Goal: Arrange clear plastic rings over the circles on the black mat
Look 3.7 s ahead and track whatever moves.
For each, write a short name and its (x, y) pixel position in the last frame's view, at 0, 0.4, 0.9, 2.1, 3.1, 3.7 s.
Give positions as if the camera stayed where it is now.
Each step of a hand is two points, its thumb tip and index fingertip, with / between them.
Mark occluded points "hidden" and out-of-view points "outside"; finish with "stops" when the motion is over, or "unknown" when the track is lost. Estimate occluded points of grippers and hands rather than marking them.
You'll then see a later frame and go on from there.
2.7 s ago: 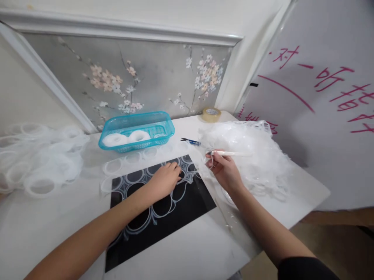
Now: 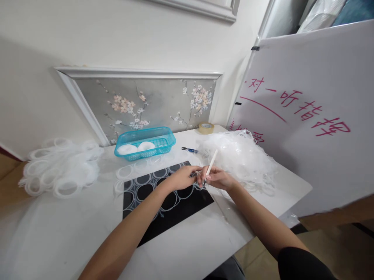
clear plastic ring: hidden hidden (193, 171) (192, 168) (188, 157) (191, 160)
left hand: (197, 177)/(208, 173) (199, 182)/(206, 179) (195, 167)/(194, 170) (188, 161)/(185, 165) (182, 148)/(190, 148) (188, 154)/(192, 150)
right hand: (209, 178)/(205, 179) (207, 176)/(203, 178) (206, 174)/(203, 176) (206, 172)/(204, 174) (205, 167)/(203, 168) (202, 177)/(199, 178)

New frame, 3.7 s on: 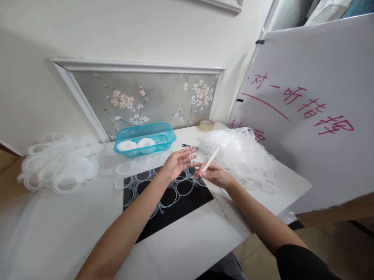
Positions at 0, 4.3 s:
white craft knife: (210, 161) (190, 183)
sheet of joined clear plastic rings: (157, 184) (155, 194)
left hand: (189, 152)/(193, 148) (115, 239)/(135, 229)
right hand: (202, 174)/(200, 175) (189, 168)/(188, 162)

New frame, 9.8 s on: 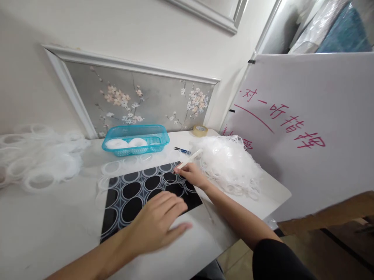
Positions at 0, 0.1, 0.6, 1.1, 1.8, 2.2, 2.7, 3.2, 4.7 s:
white craft knife: (191, 159) (184, 164) (180, 175) (185, 171) (180, 175) (181, 177) (175, 190) (190, 137) (196, 174)
left hand: (183, 220)/(183, 209) (180, 212)/(178, 204) (168, 196)/(169, 185) (170, 197)/(170, 190) (169, 198)/(171, 189) (169, 197)/(172, 190) (169, 198)/(172, 191) (169, 198)/(172, 190) (188, 199)/(187, 186)
right hand: (175, 169)/(174, 174) (171, 175)/(170, 178) (171, 183)/(170, 186) (175, 179)/(174, 182) (171, 183)/(169, 186) (173, 180)/(169, 183) (171, 186)/(166, 188) (186, 140)/(181, 140) (185, 179)/(182, 181)

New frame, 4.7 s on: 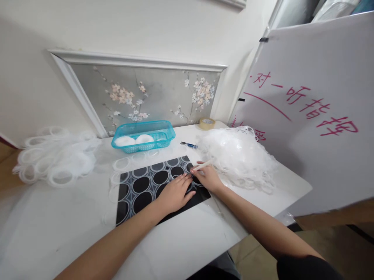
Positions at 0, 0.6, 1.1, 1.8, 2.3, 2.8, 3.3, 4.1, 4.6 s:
white craft knife: (202, 166) (184, 133) (173, 115) (184, 127) (194, 125) (173, 152) (183, 129) (240, 99) (241, 97)
clear plastic ring: (190, 181) (154, 175) (143, 131) (127, 137) (131, 141) (122, 152) (133, 144) (138, 127) (162, 135)
left hand: (194, 192)/(194, 179) (159, 154)/(157, 135) (125, 121)/(133, 111) (105, 134)/(101, 107) (110, 123)/(137, 114) (127, 142)/(130, 111) (125, 126)/(142, 125) (149, 127)/(141, 121) (168, 134)/(166, 134)
right hand: (192, 172)/(189, 174) (163, 149)/(159, 158) (163, 123)/(160, 127) (171, 124)/(167, 129) (157, 149)/(150, 150) (135, 191)/(129, 195) (173, 149)/(168, 160) (224, 101)/(225, 103) (221, 101)/(217, 105)

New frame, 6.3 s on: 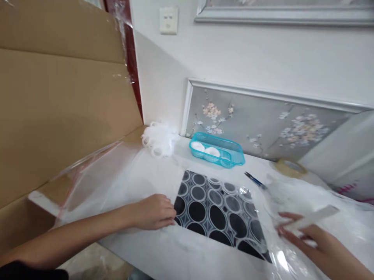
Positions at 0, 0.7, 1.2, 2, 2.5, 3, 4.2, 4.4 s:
white craft knife: hidden (195, 181) (195, 183) (216, 195) (219, 193) (249, 187) (266, 181) (254, 203)
sheet of joined clear plastic rings: (215, 211) (210, 202) stops
left hand: (176, 222)/(169, 223) (176, 209)/(178, 203) (177, 210)/(181, 203) (183, 220)/(192, 203) (185, 224)/(194, 205) (183, 226)/(193, 205) (208, 246)/(213, 212) (218, 240)/(221, 212)

